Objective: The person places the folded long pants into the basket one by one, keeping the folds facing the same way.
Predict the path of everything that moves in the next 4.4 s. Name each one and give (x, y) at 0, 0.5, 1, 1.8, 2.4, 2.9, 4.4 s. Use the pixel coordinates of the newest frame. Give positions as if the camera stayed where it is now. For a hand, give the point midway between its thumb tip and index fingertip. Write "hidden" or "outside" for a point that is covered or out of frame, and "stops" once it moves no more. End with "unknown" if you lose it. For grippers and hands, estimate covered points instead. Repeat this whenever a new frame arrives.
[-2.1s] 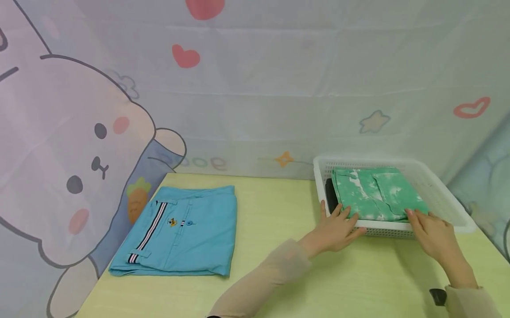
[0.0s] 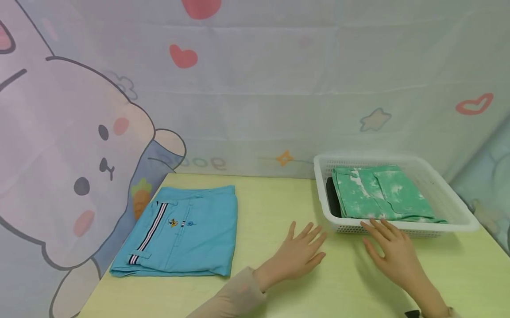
left hand: (320, 237) (306, 239) (293, 230) (276, 230) (266, 228) (256, 225) (220, 221)
right hand: (354, 228) (338, 231) (321, 233) (302, 239) (293, 236) (289, 235) (273, 239)

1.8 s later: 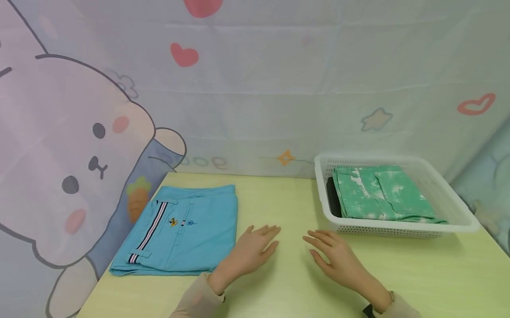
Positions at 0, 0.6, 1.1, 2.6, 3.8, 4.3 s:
left hand: (276, 230) (267, 227) (256, 225) (220, 221) (194, 214) (183, 213)
right hand: (302, 239) (293, 236) (289, 235) (273, 239) (262, 242) (259, 241)

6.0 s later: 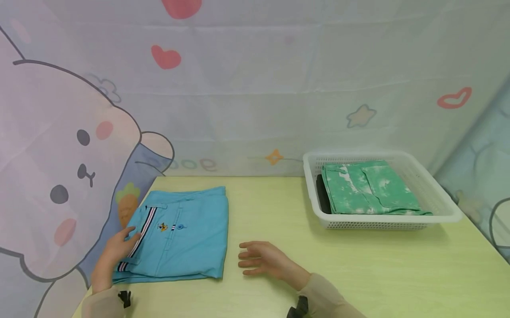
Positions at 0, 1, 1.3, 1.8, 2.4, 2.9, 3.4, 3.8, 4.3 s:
folded light blue pants with striped waistband: (179, 233) (179, 233) (179, 233) (179, 233) (180, 235) (188, 234) (199, 233) (209, 231) (223, 231)
left hand: (144, 224) (138, 224) (138, 226) (139, 228) (138, 231) (146, 231) (159, 230) (168, 227) (181, 225)
right hand: (242, 241) (232, 235) (229, 234) (225, 239) (224, 244) (231, 246) (242, 244) (251, 244) (265, 242)

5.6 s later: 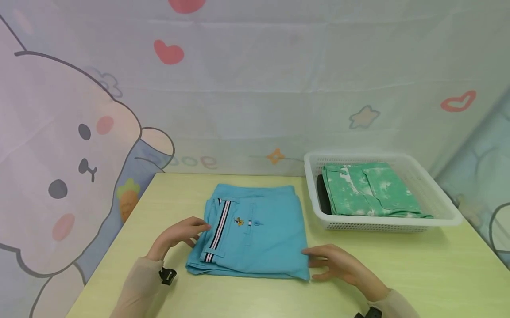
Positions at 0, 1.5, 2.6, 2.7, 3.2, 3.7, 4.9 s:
right hand: (300, 245) (307, 246) (316, 229) (316, 228) (312, 226) (307, 229) (307, 232)

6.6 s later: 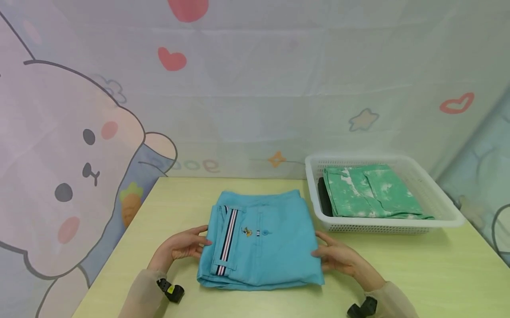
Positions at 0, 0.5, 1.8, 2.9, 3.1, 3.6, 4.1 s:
folded light blue pants with striped waistband: (265, 240) (265, 241) (262, 241) (265, 234) (267, 232) (274, 230) hidden
left hand: (213, 228) (213, 227) (209, 227) (209, 222) (212, 220) (218, 217) unknown
right hand: (308, 236) (307, 236) (305, 236) (309, 227) (312, 225) (321, 223) unknown

